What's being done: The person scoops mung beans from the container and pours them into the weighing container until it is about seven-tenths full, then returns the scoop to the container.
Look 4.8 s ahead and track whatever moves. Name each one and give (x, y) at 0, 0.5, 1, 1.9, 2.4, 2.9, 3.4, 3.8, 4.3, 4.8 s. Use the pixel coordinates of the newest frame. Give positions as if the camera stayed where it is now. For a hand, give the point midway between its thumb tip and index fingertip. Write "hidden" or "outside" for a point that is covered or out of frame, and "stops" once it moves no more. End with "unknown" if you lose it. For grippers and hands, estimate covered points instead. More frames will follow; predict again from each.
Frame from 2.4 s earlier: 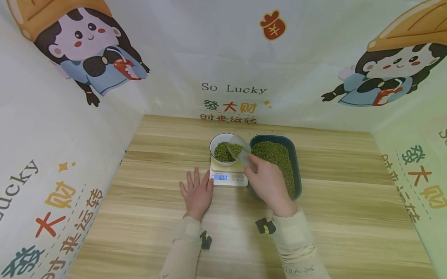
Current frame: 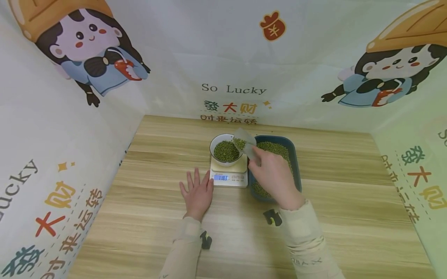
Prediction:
translucent plastic scoop: (244, 143) (244, 143) (244, 143) (244, 144) (242, 143) (250, 144) (289, 176) (287, 181) (293, 182) (289, 188)
right hand: (245, 152) (245, 152) (245, 152) (244, 153) (243, 153) (251, 153) (294, 176) (294, 186) (299, 176) (295, 186)

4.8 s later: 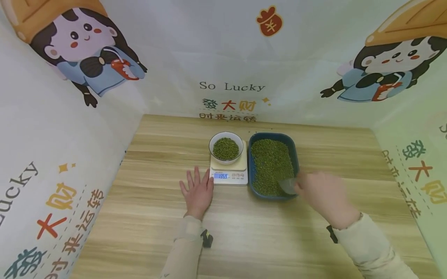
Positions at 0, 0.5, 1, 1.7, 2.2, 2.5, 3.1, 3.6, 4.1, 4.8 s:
translucent plastic scoop: (288, 185) (284, 170) (279, 160) (276, 159) (274, 156) (272, 154) (271, 152) (271, 150) (276, 146) (274, 147)
right hand: (295, 183) (285, 174) (277, 169) (273, 165) stops

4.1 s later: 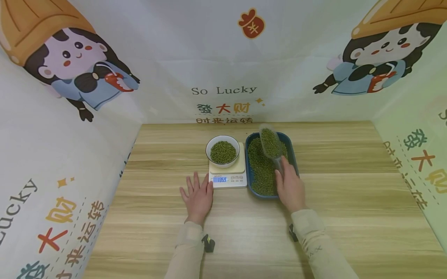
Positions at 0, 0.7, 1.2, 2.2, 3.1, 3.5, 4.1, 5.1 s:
translucent plastic scoop: (272, 146) (270, 147) (270, 147) (251, 146) (241, 154) (242, 155) stops
right hand: (270, 162) (271, 164) (271, 164) (258, 158) (249, 161) stops

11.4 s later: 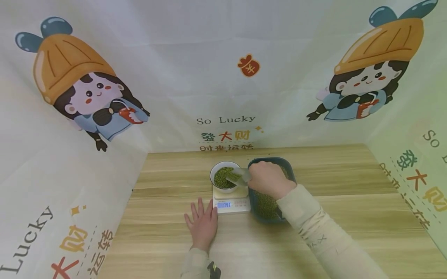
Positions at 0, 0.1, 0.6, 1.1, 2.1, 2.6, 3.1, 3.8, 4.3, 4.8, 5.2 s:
translucent plastic scoop: (239, 177) (239, 176) (238, 176) (237, 175) (239, 175) (266, 170) (292, 202) (274, 188) (266, 182) stops
right hand: (245, 178) (245, 178) (245, 178) (245, 178) (246, 176) (272, 171) (293, 195) (273, 188) (266, 186) stops

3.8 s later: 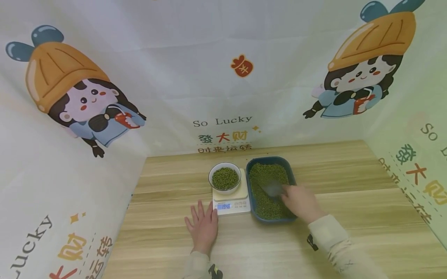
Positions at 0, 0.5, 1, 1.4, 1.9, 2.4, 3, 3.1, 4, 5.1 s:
translucent plastic scoop: (272, 188) (265, 182) (266, 182) (265, 181) (265, 180) (264, 178) (264, 177) (264, 176) (267, 171) (266, 156)
right hand: (272, 188) (265, 186) (265, 187) (266, 186) (266, 186) (267, 186) (267, 186) (267, 186) (269, 183) (271, 169)

